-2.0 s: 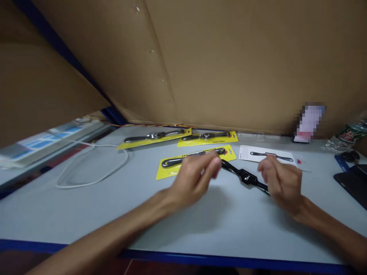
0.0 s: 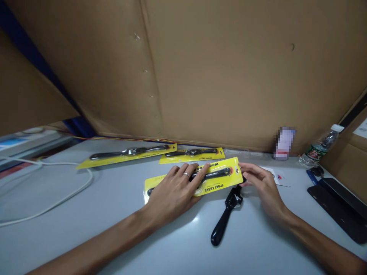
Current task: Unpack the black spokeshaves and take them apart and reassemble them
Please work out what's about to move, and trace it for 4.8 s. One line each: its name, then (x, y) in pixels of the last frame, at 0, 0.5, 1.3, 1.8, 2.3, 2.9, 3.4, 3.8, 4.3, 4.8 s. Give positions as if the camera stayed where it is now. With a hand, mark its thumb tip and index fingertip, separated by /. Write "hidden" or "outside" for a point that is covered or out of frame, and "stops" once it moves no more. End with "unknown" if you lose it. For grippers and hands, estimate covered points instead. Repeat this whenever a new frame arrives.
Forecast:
black spokeshave: (192, 180) (193, 180) (194, 180) (193, 181) (191, 183) (196, 185) stops
yellow and white backing card: (194, 181) (196, 181) (201, 182) (226, 173) (238, 172) (283, 153) (300, 135) (298, 134) (289, 153) (259, 169)
clear plastic blister cover: (193, 180) (194, 180) (196, 181) (193, 182) (192, 183) (197, 183) (230, 151) (247, 152) (245, 155) (245, 155)
left hand: (200, 187)/(210, 165) (199, 188)/(211, 166) (202, 192)/(211, 170) (198, 190)/(206, 172) (191, 190)/(200, 174) (197, 192)/(204, 175) (233, 165)/(233, 148) (250, 155)/(250, 142) (196, 158)/(195, 160) (182, 162)/(185, 165)
right hand: (242, 173)/(236, 165) (244, 174)/(239, 174) (246, 175)/(255, 168) (262, 161)/(271, 156) (263, 162)/(265, 158) (311, 146)/(311, 143) (317, 145)/(321, 147) (314, 145)/(316, 147) (304, 151)/(308, 147) (290, 167)/(283, 163)

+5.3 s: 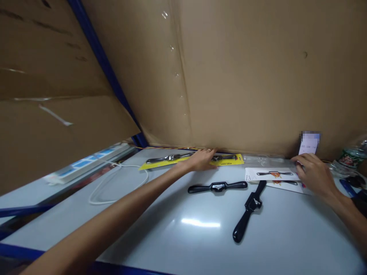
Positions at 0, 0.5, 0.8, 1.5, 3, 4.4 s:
black spokeshave: (216, 157) (212, 161) (213, 160) (226, 176) (223, 185) (226, 185)
yellow and white backing card: (217, 160) (214, 163) (215, 161) (228, 175) (224, 185) (231, 187)
clear plastic blister cover: (216, 159) (213, 161) (214, 160) (227, 175) (223, 185) (227, 187)
left hand: (216, 169)/(218, 154) (217, 168)/(216, 156) (219, 167)/(215, 158) (229, 183)/(234, 164) (219, 193)/(232, 170) (235, 192)/(231, 182)
right hand: (296, 164)/(289, 163) (292, 167)/(284, 169) (289, 168)/(283, 172) (270, 174)/(264, 166) (265, 179)/(262, 178) (265, 183)/(271, 176)

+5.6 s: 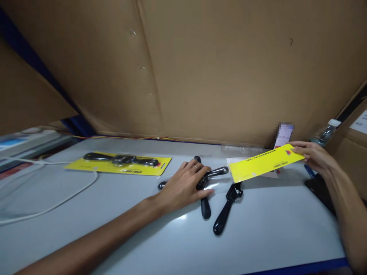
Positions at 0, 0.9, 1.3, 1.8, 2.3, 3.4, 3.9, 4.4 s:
black spokeshave: (200, 179) (199, 178) (184, 181) stops
black spokeshave: (123, 160) (123, 160) (123, 160) (123, 160) (128, 160) (125, 154) (148, 146) (155, 162)
yellow and white backing card: (267, 163) (251, 163) stops
yellow and white backing card: (120, 165) (120, 165) (120, 165) (120, 165) (132, 165) (130, 161) (153, 147) (156, 163)
clear plastic blister cover: (201, 180) (203, 170) (213, 148) (243, 149) stops
clear plastic blister cover: (122, 162) (122, 162) (122, 162) (122, 162) (129, 162) (128, 158) (150, 146) (156, 162)
left hand: (214, 190)/(210, 173) (212, 183)/(210, 165) (240, 161)/(236, 149) (202, 139)/(201, 131) (109, 174)/(140, 154) (125, 167)/(131, 154) (153, 159)/(156, 143) (153, 167)/(159, 158)
right hand: (290, 152)/(287, 147) (290, 153)/(281, 151) (289, 149)/(282, 149) (285, 150)/(278, 150) (277, 155)/(272, 152) (272, 156)/(266, 156) (270, 157)/(264, 158) (269, 158)/(262, 159)

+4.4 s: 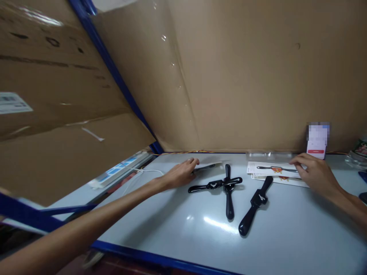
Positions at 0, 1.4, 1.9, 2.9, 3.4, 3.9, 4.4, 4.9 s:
yellow and white backing card: (196, 170) (227, 183) (220, 188) (220, 191) (219, 191) (221, 188) stops
left hand: (194, 174)/(198, 167) (221, 182)/(239, 161) (222, 183)/(237, 166) (223, 185)/(237, 168) (223, 184)/(236, 169) (223, 182)/(235, 165) stops
right hand: (297, 164)/(289, 165) (272, 179)/(268, 168) (265, 185)/(260, 169) (266, 186)/(261, 168) (266, 185)/(259, 169) (269, 183)/(262, 169) (270, 183)/(261, 169) (271, 180)/(265, 178)

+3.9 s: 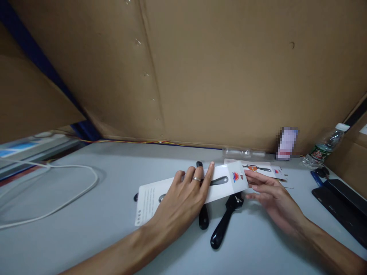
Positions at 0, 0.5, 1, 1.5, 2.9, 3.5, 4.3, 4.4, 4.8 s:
yellow and white backing card: (192, 192) (194, 192) (193, 192) (192, 193) (226, 187) (242, 181) (261, 171) (268, 169) (265, 172)
left hand: (194, 183)/(212, 164) (194, 183)/(212, 163) (194, 183)/(212, 165) (196, 185)/(216, 167) (200, 170)/(201, 167) (205, 193)/(191, 203) (214, 195)/(207, 193) (214, 195)/(206, 193) (215, 201)/(204, 198)
right hand: (251, 186)/(243, 169) (251, 186)/(242, 170) (252, 182)/(245, 179) (250, 180)/(247, 184) (260, 166)/(262, 173) (274, 158)/(277, 162) (289, 153)/(291, 154) (294, 152)/(296, 153) (289, 155)/(292, 156)

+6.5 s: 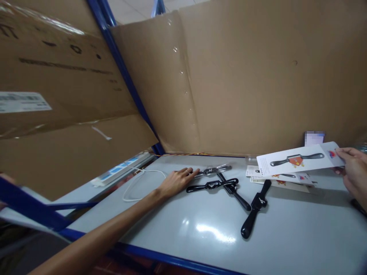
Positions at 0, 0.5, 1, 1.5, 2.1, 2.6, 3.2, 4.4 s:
black spokeshave: (213, 185) (213, 185) (213, 185) (213, 185) (213, 185) (213, 185) (208, 188) (205, 174)
yellow and white backing card: (298, 160) (303, 148) (282, 166) (279, 173) stops
clear plastic blister cover: (209, 170) (207, 147) (213, 156) (229, 151) (262, 160) (267, 160) stops
left hand: (191, 178)/(199, 172) (192, 157)/(194, 160) (197, 164)/(200, 167) (206, 161)/(214, 154) (254, 164)/(260, 160) (239, 167)/(245, 161) (227, 196)/(223, 187) (207, 165)/(206, 172)
right hand: (330, 151)/(335, 152) (341, 146)/(346, 148) (307, 165)/(312, 166) (316, 161)/(317, 162) (316, 159)/(312, 161) (312, 169)/(309, 175) (282, 188)/(282, 198) (261, 212)/(254, 196)

